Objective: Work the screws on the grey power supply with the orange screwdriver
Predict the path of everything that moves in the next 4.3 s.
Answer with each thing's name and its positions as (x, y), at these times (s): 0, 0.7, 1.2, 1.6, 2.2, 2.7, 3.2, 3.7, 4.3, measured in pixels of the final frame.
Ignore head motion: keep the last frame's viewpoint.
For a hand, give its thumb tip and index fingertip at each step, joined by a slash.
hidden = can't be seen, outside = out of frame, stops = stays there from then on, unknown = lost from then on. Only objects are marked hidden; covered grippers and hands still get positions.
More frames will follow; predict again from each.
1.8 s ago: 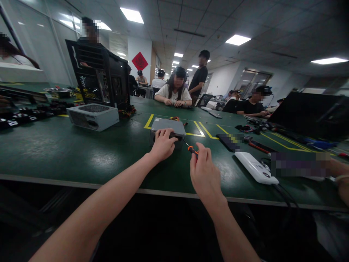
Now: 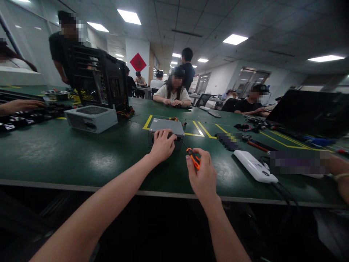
orange and black screwdriver: (192, 156) (192, 157) (196, 152) (200, 136) (191, 134) (194, 158) (187, 155) (193, 158) (197, 156)
left hand: (173, 142)/(177, 139) (175, 146)/(183, 142) (176, 145)/(183, 141) (176, 145)/(183, 141) (160, 129)/(154, 123) (160, 130)/(158, 125) (160, 129)/(158, 125) (168, 135)/(170, 130) (176, 142)/(182, 137)
right hand: (191, 159)/(192, 151) (189, 159)/(190, 152) (196, 150)/(195, 150) (201, 133)/(200, 131) (188, 128)/(185, 132) (197, 160)/(194, 153) (188, 155)/(184, 154) (193, 158)/(192, 156) (198, 157)/(194, 154)

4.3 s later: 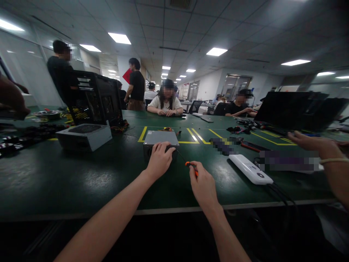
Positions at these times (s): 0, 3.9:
grey power supply: (161, 144) (43, 160)
orange and black screwdriver: (191, 166) (81, 143)
right hand: (193, 167)/(189, 165) (54, 165)/(85, 133)

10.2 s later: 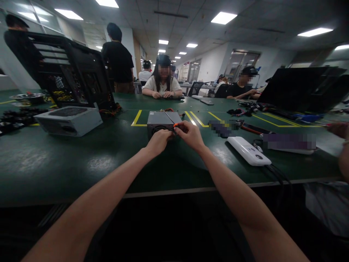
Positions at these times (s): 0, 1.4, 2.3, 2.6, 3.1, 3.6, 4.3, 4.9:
orange and black screwdriver: (176, 126) (167, 139) (165, 163) (167, 162) (167, 163) (167, 163) (180, 154) (174, 158)
left hand: (171, 138)/(176, 137) (167, 138)/(166, 134) (157, 129)/(157, 124) (159, 130)/(158, 125) (158, 129)/(158, 124) (159, 130)/(159, 124) (161, 131)/(164, 132) (164, 131)/(165, 135)
right hand: (175, 129)/(175, 126) (166, 143)/(166, 140) (161, 155)/(159, 155) (164, 154)/(160, 155) (164, 155)/(160, 155) (165, 156)/(164, 155) (178, 149)/(179, 147) (171, 153)/(172, 153)

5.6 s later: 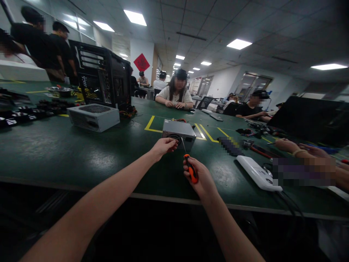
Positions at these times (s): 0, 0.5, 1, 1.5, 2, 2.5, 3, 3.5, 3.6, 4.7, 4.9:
orange and black screwdriver: (189, 164) (195, 167) (198, 173) (196, 181) (223, 178) (215, 176) (219, 177) (205, 175) (203, 174) (194, 159) (194, 159)
left hand: (177, 142)/(179, 142) (166, 167)/(171, 165) (168, 168)/(167, 167) (180, 145)/(177, 148) (193, 136)/(191, 144) (192, 139)/(190, 146) (194, 142)/(190, 149) (188, 141)/(188, 148) (186, 139)/(188, 147) (181, 138)/(187, 141) (181, 137)/(187, 141)
right hand: (188, 160)/(188, 159) (194, 163)/(194, 162) (197, 170)/(197, 162) (194, 188)/(197, 175) (221, 184)/(229, 175) (213, 180)/(218, 171) (217, 179)/(223, 171) (204, 184)/(203, 175) (203, 181)/(201, 172) (193, 163)/(190, 156) (193, 163)/(189, 155)

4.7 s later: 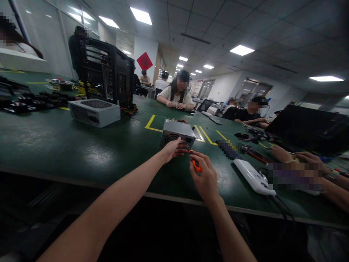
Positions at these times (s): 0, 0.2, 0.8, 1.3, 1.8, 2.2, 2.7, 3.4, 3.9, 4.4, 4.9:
orange and black screwdriver: (194, 159) (193, 159) (192, 159) (189, 154) (183, 158) (186, 156) (186, 157) (178, 158) (190, 150) (187, 153) (189, 154)
left hand: (181, 137)/(187, 142) (181, 137)/(187, 142) (182, 140)/(186, 139) (181, 140)/(183, 133) (179, 140)/(182, 133) stops
right hand: (192, 163)/(189, 156) (192, 163)/(188, 155) (191, 163)/(188, 156) (185, 162)/(186, 166) (176, 170)/(175, 162) (184, 168)/(179, 158) (182, 169)/(182, 157) (175, 174)/(172, 162) (190, 159)/(187, 152) (188, 163)/(183, 154) (188, 158)/(189, 154)

